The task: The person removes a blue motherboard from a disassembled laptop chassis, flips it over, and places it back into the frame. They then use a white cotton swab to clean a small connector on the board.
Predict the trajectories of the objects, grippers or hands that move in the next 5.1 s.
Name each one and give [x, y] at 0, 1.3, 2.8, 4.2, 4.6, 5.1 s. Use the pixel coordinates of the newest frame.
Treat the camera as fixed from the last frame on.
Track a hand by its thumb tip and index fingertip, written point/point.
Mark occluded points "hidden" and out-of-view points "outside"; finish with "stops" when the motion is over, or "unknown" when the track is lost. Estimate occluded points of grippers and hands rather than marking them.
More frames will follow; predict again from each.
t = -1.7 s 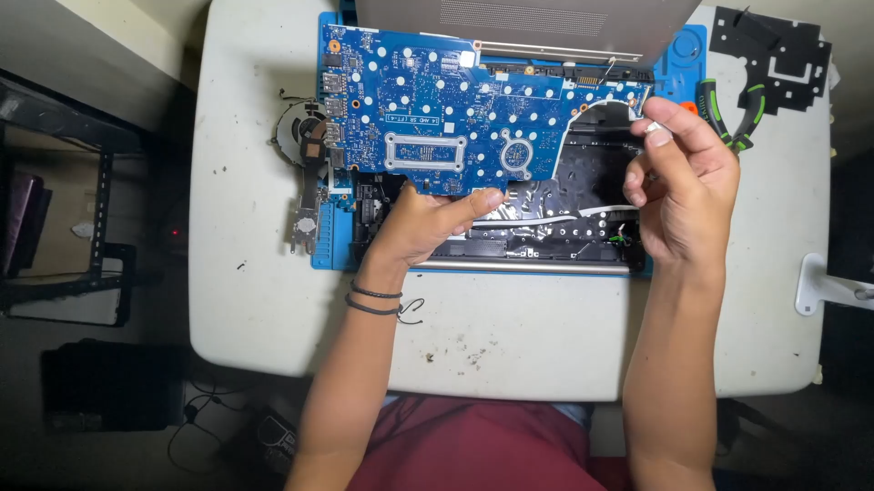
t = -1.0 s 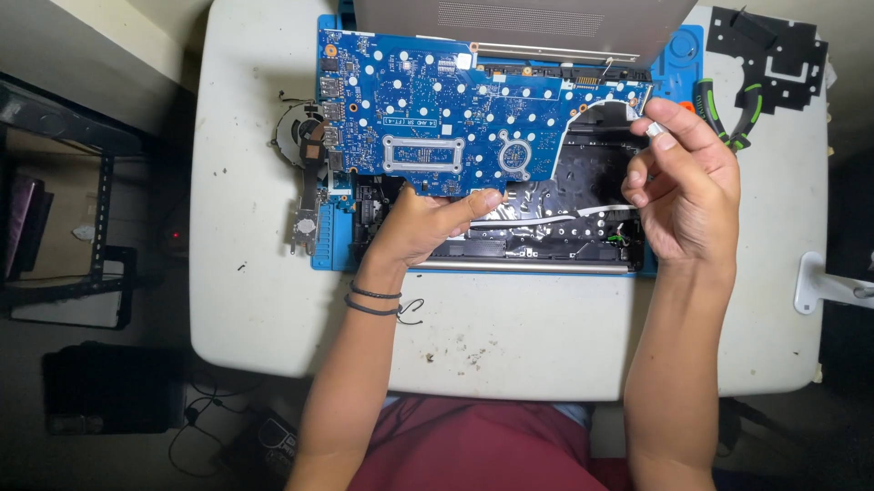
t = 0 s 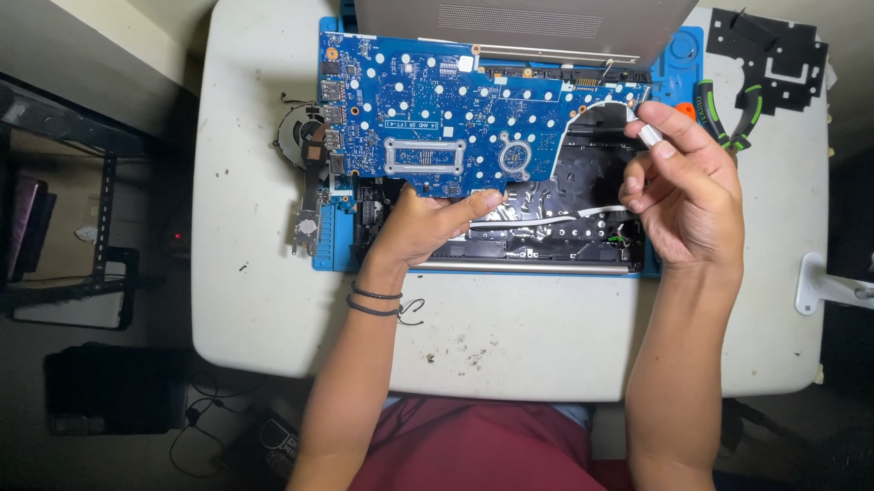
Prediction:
short white ribbon cable with blue tabs: [650, 135] [662, 115] [663, 118] [664, 114] [664, 114] [674, 122]
left hand: [496, 198]/[443, 228] [482, 195]/[481, 199] [487, 201]/[478, 206] [488, 201]/[482, 203] [489, 202]/[464, 207] [490, 203]/[473, 209]
right hand: [656, 149]/[644, 111] [654, 124]/[687, 121] [663, 127]/[673, 108] [666, 116]/[674, 102] [669, 113]/[671, 98] [657, 116]/[675, 97]

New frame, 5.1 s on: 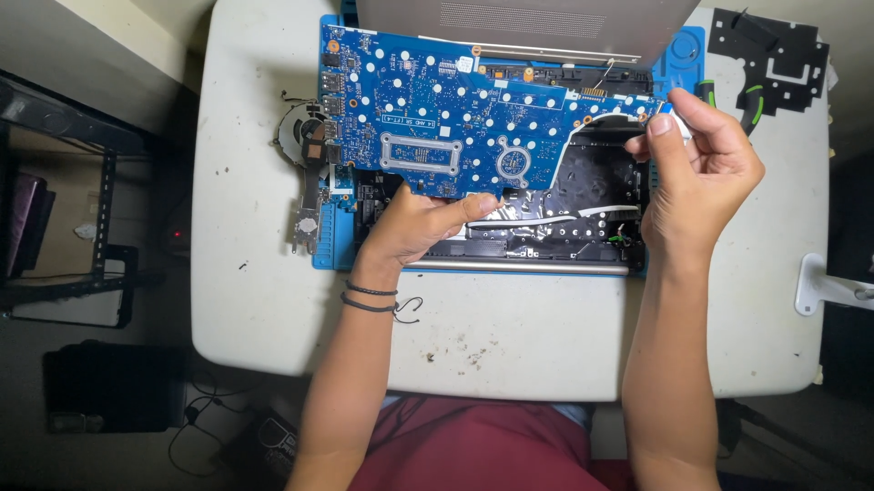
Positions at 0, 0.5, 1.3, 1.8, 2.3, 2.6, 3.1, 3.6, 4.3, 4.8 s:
blue laptop motherboard: [460, 119] [461, 120] [439, 106] [439, 104] [441, 106] [448, 107] [466, 116] [467, 117] [468, 115] [479, 121]
short white ribbon cable with blue tabs: [676, 121] [668, 119] [651, 69] [648, 66] [647, 73] [655, 89] [669, 126] [670, 124] [672, 126] [702, 137]
long white and gray laptop cable: [567, 215] [567, 215] [519, 228] [531, 199] [612, 125] [607, 123] hidden hidden hidden hidden
left hand: [492, 202]/[474, 208] [493, 203]/[480, 211] [478, 186]/[476, 155] [481, 184]/[478, 160] [479, 184]/[465, 197] [483, 189]/[486, 200] [488, 198]/[495, 213] [488, 201]/[497, 205] [494, 208]/[493, 173] [496, 211]/[498, 178]
right hand: [659, 115]/[677, 96] [673, 117]/[676, 105] [528, 223]/[532, 205] [545, 204]/[550, 200] [637, 147]/[632, 148] [631, 142]/[630, 138] [567, 149]/[570, 159] [554, 164]/[551, 167] [556, 162]/[555, 172] [576, 177]/[559, 186]

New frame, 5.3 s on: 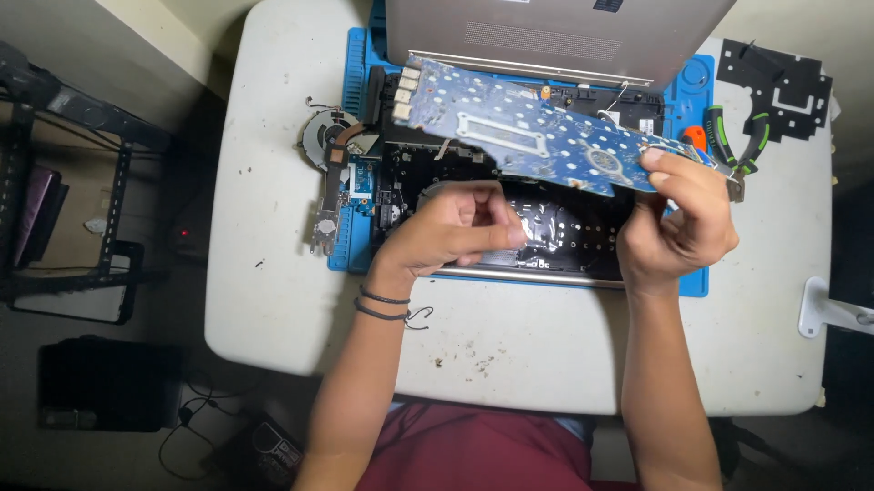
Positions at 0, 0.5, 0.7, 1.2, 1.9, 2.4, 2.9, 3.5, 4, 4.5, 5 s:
blue laptop motherboard: [539, 130] [554, 130] [543, 126] [532, 115] [514, 111] [515, 109] [519, 97] [510, 89] [491, 100] [509, 141] [524, 143]
short white ribbon cable with blue tabs: hidden hidden hidden hidden hidden hidden hidden hidden [624, 229] [562, 320] [511, 326]
left hand: [521, 236]/[498, 231] [504, 184]/[514, 168] [507, 186]/[518, 182] [504, 186]/[504, 200] [502, 189]/[503, 165] [510, 185]/[502, 172] [500, 168]/[493, 171] [482, 161]/[486, 160] [446, 155]/[450, 126] [453, 159]/[466, 133] [454, 148]/[473, 146]
right hand: [663, 183]/[660, 187] [671, 162]/[690, 160] [657, 150]/[674, 155] [647, 149]/[654, 111] [582, 171]/[614, 142] [578, 175]/[615, 138] [579, 176]/[618, 138] [567, 186]/[607, 145] [686, 170]/[608, 162] [623, 178]/[593, 155] [595, 181]/[584, 163]

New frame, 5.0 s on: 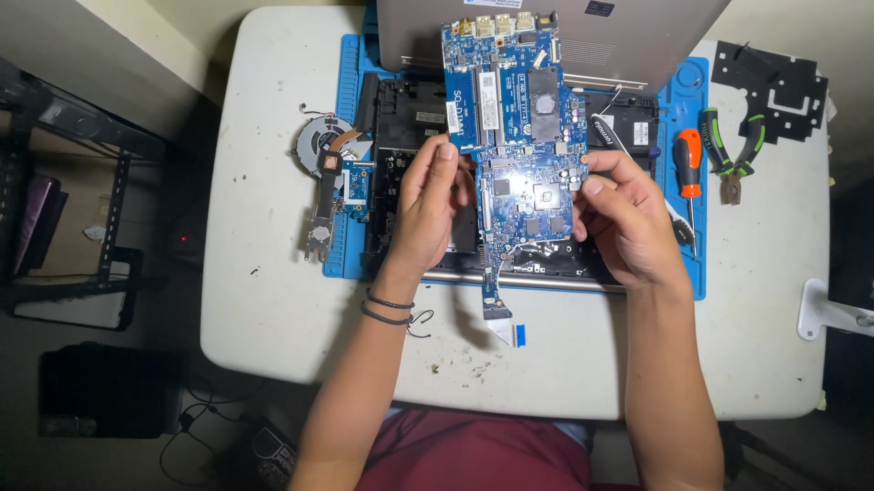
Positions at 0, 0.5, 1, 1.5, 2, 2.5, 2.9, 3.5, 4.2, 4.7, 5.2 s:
blue laptop motherboard: [516, 147] [545, 130] [556, 132] [539, 151] [540, 179] [586, 186] [585, 191] [550, 216] [550, 211] [543, 200] [542, 191]
short white ribbon cable with blue tabs: [505, 331] [414, 267] [371, 207] [341, 155] [353, 144] [404, 160] [403, 173] [391, 197] hidden hidden hidden
left hand: [447, 153]/[466, 151] [490, 198]/[487, 144] [473, 208]/[479, 208] [447, 186]/[429, 201] [445, 186]/[419, 192] [425, 177]/[462, 163] [376, 151]/[417, 131] [350, 149]/[396, 125] [394, 151]/[408, 132] [448, 167]/[440, 144] [452, 170]/[447, 141]
right hand: [587, 185]/[577, 166] [580, 194]/[576, 165] [551, 218]/[564, 187] [712, 148]/[653, 119] [658, 172]/[645, 152] [704, 170]/[690, 139] [697, 175]/[682, 147] [661, 197]/[641, 177] [666, 196]/[649, 177] [656, 188]/[649, 172] [656, 179]/[657, 159]

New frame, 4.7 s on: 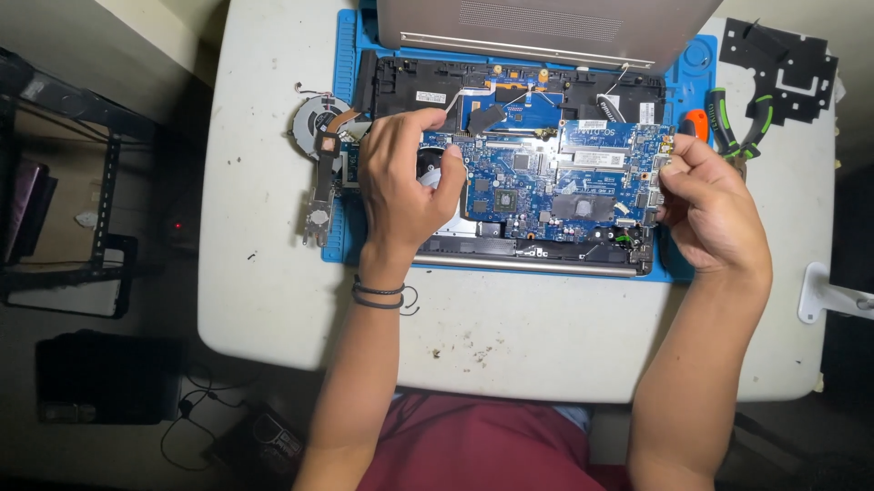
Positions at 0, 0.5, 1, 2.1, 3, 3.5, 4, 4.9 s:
blue laptop motherboard: [549, 183] [547, 174] [540, 194] [548, 202] stops
left hand: [451, 148]/[444, 124] [456, 150]/[451, 120] [469, 164]/[470, 137] [475, 182]/[499, 151] [477, 184]/[507, 139] [480, 167]/[507, 124] [470, 167]/[499, 121] [441, 214]/[494, 143]

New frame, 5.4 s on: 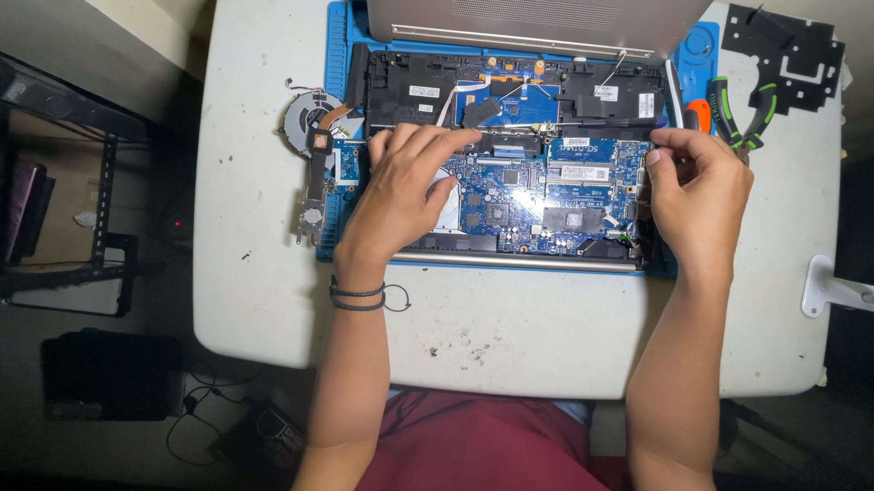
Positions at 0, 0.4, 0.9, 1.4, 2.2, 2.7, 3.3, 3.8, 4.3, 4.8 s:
small black and green connector wire: [621, 236] [621, 236] [621, 236] [621, 236] [623, 231] [624, 236] [637, 224] [641, 228] [643, 227] [645, 219]
left hand: [449, 179]/[476, 140] [444, 172]/[475, 141] [446, 170]/[477, 141] [448, 169]/[473, 145] [444, 167]/[475, 148] [433, 164]/[479, 143] [423, 165]/[461, 170] [430, 163]/[456, 173] [421, 167]/[451, 178] [416, 170]/[441, 181]
right hand: [659, 153]/[653, 137] [664, 152]/[654, 137] [655, 155]/[653, 142] [665, 156]/[657, 134] [624, 189]/[619, 193] [621, 243]/[629, 245] [641, 219]/[647, 224] [645, 230]/[652, 237] [639, 233]/[635, 235] [646, 223]/[645, 223]

